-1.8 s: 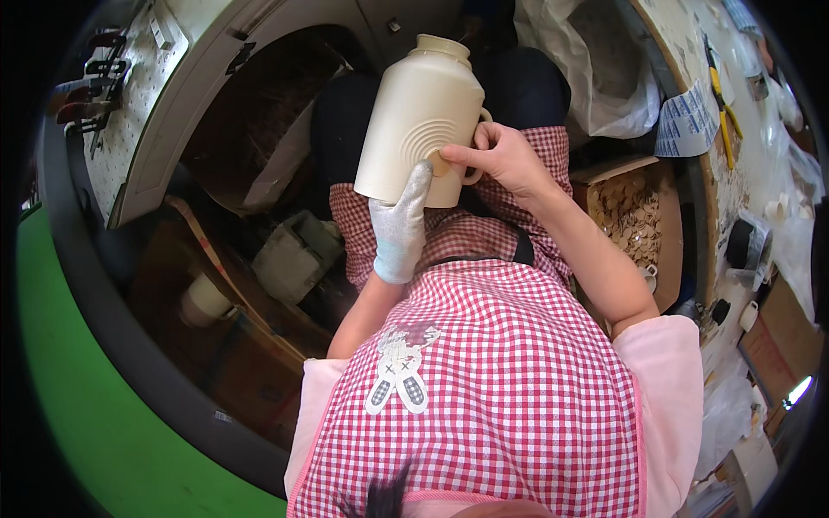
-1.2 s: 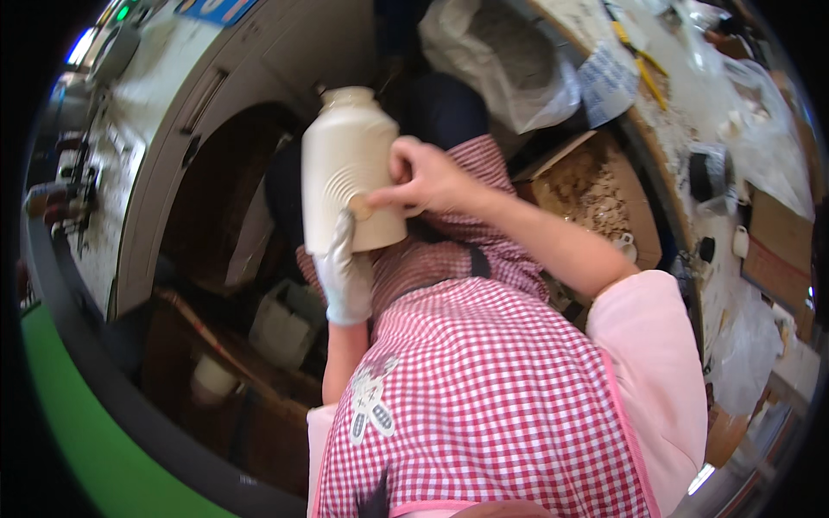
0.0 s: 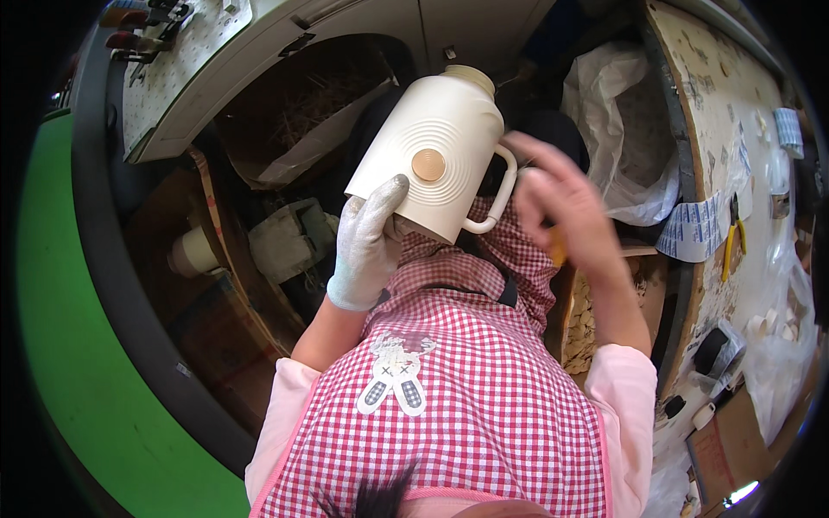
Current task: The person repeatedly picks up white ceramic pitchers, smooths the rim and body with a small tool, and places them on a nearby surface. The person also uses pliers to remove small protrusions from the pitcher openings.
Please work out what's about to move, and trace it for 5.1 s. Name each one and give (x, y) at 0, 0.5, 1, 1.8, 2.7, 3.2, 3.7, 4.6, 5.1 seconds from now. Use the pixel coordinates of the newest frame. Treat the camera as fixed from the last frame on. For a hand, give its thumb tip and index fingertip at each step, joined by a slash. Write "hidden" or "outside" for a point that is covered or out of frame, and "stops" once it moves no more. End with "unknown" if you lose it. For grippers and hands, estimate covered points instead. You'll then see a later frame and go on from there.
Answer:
cream pitcher with handle: (430, 153) (411, 161) (417, 156) (449, 148) hidden (111, 44) hidden hidden hidden
yellow-and-black handled knife: (553, 241) (436, 203) (486, 196) (598, 185) (720, 165) stops
round wooden disc: (429, 164) (420, 172) (441, 171) (385, 184) hidden hidden hidden hidden hidden
left hand: (398, 179)/(415, 159) (388, 187)/(406, 166) (432, 187)/(437, 174) (332, 158)/(358, 131) unknown
right hand: (536, 180)/(510, 146) (464, 221)/(435, 181) (475, 222)/(448, 176) (579, 149)/(589, 83) (657, 114)/(665, 91) (622, 148)/(625, 126) (631, 189)/(637, 170) (573, 172)/(566, 155) (474, 159)/(468, 146)

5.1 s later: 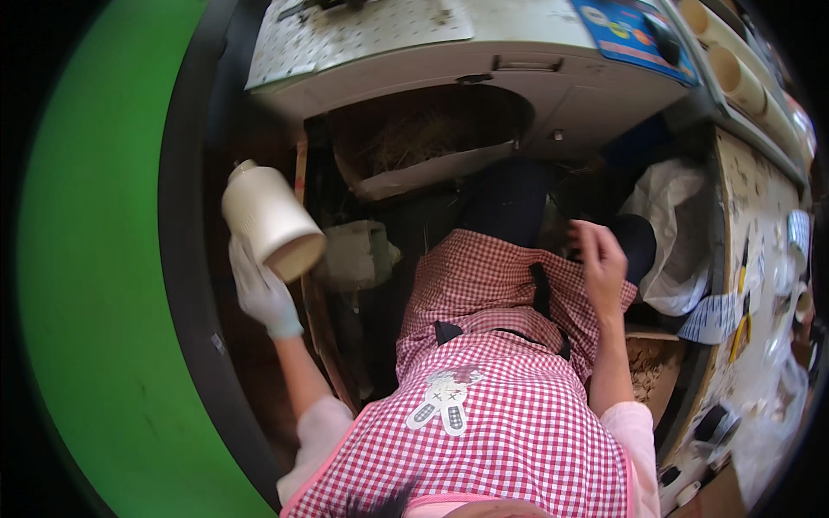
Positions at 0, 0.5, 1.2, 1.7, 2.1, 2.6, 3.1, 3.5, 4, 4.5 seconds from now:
cream pitcher with handle: (272, 220) (597, 325) (547, 262) (513, 275) (479, 268) (473, 266) (463, 166) (468, 218) (511, 210) (553, 252)
yellow-and-black handled knife: (744, 265) (744, 265) (748, 248) (551, 260) (548, 303) (544, 341) (770, 236) (747, 265) stops
cream plastic sprue: hidden (601, 291) (477, 268) (480, 266) (528, 322) (515, 349) hidden hidden hidden hidden
left hand: (251, 257)/(237, 239) (448, 236)/(448, 208) (507, 304)/(483, 256) (479, 305)/(488, 271) (518, 319)/(516, 298) (505, 323)/(504, 315) (448, 194)/(410, 162) (387, 197)/(379, 208) (452, 206)/(426, 207) (521, 267)/(526, 184)
right hand: (584, 233)/(578, 221) (589, 334)/(603, 247) (742, 249)/(746, 248) (568, 271)/(566, 248) (529, 279)/(542, 284) (513, 316)/(524, 344) (763, 243)/(757, 244) (718, 243)/(719, 245) (668, 262)/(673, 264) (619, 254)/(620, 239)

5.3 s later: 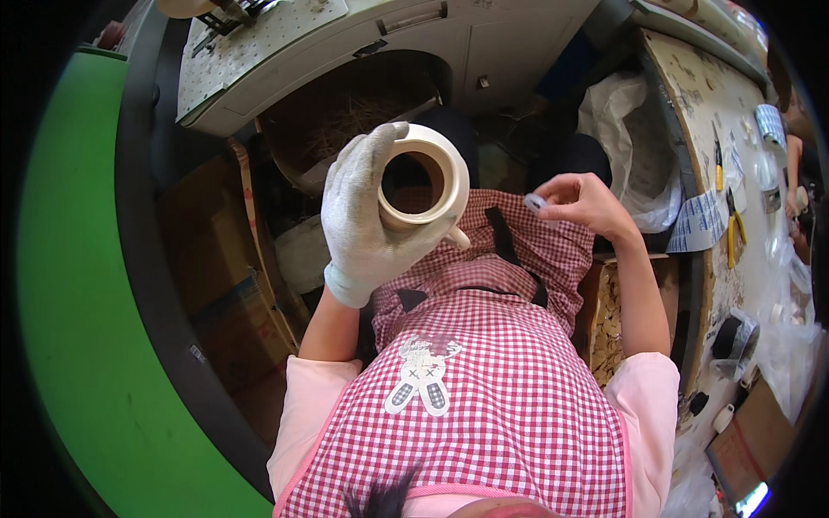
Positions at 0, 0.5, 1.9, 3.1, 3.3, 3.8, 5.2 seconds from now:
cream pitcher with handle: (185, 6) (185, 6) (185, 6) outside outside outside hidden
cream pitcher with handle: (417, 184) (434, 179) (532, 178) (501, 190) (506, 190) (504, 198) (486, 175)
translucent sealing ring: (535, 202) (444, 183) hidden hidden hidden hidden hidden
left hand: (451, 215)/(393, 127) (478, 228)/(418, 125) (464, 167)/(492, 149) (430, 197)/(464, 176) (441, 196)/(468, 177) (440, 203)/(463, 187) (436, 194)/(446, 179)
right hand: (543, 212)/(541, 197) (486, 214)/(452, 182) (612, 145)/(609, 144) outside outside outside/(688, 3) (610, 300)/(614, 293)

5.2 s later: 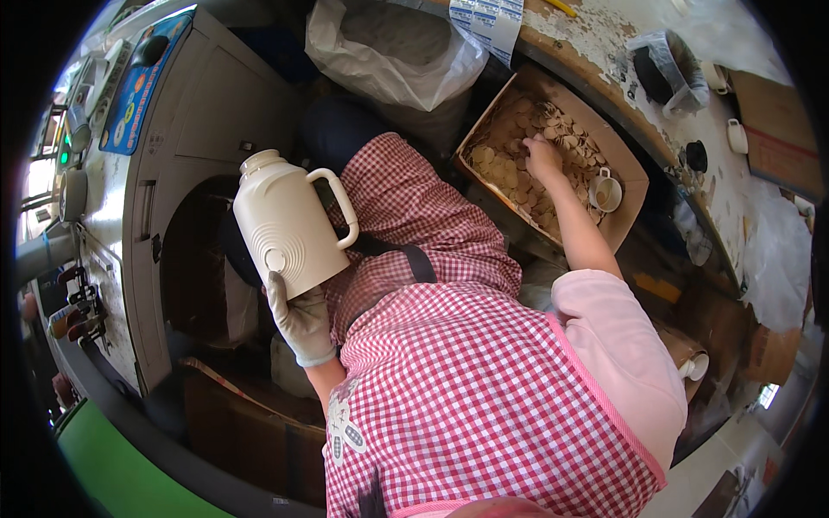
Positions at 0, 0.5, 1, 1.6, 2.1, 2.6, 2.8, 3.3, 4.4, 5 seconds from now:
yellow-and-black handled knife: (561, 6) (561, 6) (561, 6) (561, 6) (561, 6) (561, 6) (561, 6) (561, 6) outside (372, 233)
round wooden disc: hidden hidden (317, 234) (311, 237) (311, 236) (310, 236) (317, 238) (308, 242) (274, 241) (276, 247)
left hand: (270, 283)/(270, 261) (275, 273)/(279, 249) (299, 259)/(295, 236) (306, 249)/(295, 235) (309, 247)/(296, 233) (308, 249)/(296, 233) (313, 249)/(299, 234) (300, 252)/(289, 238) (270, 249)/(267, 225) (265, 253)/(272, 236)
right hand: (528, 155)/(525, 145) (538, 149)/(539, 143) (324, 222)/(318, 215) (309, 235)/(314, 227) (309, 232)/(314, 224) (313, 239)/(326, 234) (311, 237)/(327, 229) (305, 234)/(334, 203) outside (325, 232)/(296, 212)

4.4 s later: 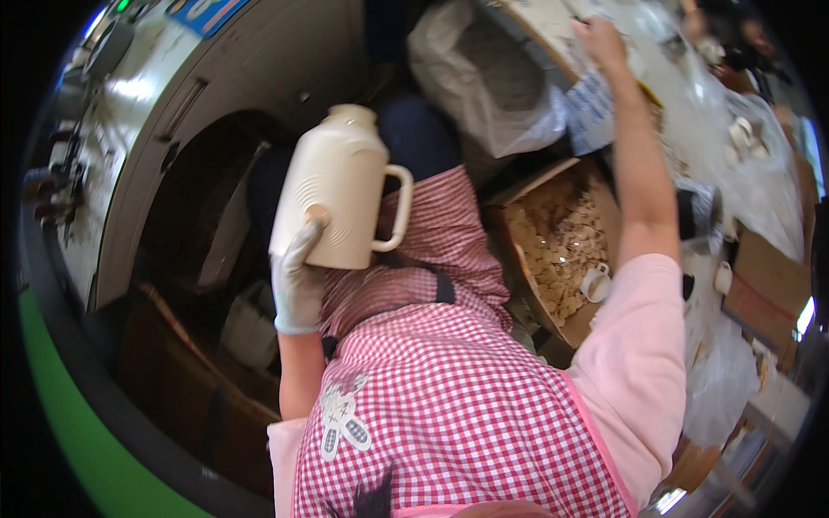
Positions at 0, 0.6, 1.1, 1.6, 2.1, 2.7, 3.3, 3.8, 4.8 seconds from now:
cream pitcher with handle: (333, 189) (327, 190) (323, 198) (319, 200) (352, 222) (355, 197) (331, 213) (326, 215) (359, 205)
yellow-and-black handled knife: (583, 23) (376, 225) (372, 238) (333, 230) (445, 163) (469, 152) (369, 228) (369, 232) (485, 191)
round wooden disc: (317, 215) (318, 222) (318, 224) (313, 224) (323, 262) (318, 231) (346, 214) (346, 213) (322, 250)
left hand: (314, 223)/(313, 193) (308, 225)/(314, 207) (307, 233)/(310, 210) (321, 242)/(309, 214) (324, 271)/(322, 239) (317, 237)/(315, 217) (341, 237)/(343, 221) (344, 234)/(347, 221) (300, 258)/(313, 240)
right hand: (577, 17)/(587, 21) (388, 236)/(361, 199) (378, 252)/(354, 220) (365, 256)/(337, 218) (436, 126)/(415, 111) (434, 143)/(437, 101) (385, 242)/(357, 214) (384, 246)/(358, 216) (490, 110)/(438, 119)

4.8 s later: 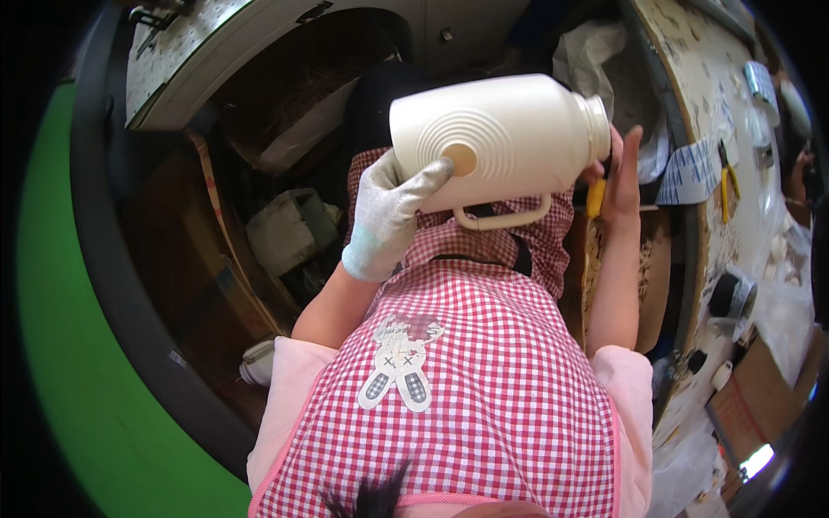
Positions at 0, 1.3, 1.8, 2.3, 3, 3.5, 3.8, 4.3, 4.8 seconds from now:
cream pitcher with handle: (260, 363) (260, 363) (260, 363) (260, 363) (260, 363) (260, 363) (260, 363) (249, 344) (472, 112)
yellow-and-black handled knife: (598, 188) hidden (702, 96) stops
left hand: (442, 152)/(445, 148) (77, 132)/(71, 125) unknown
right hand: (638, 124)/(585, 110) (681, 59)/(695, 61) (527, 102)/(528, 92) (520, 98)/(522, 94) (543, 103)/(543, 100) (582, 111)/(573, 106) (563, 109)/(559, 104) (526, 112)/(528, 112) (521, 94)/(467, 69)

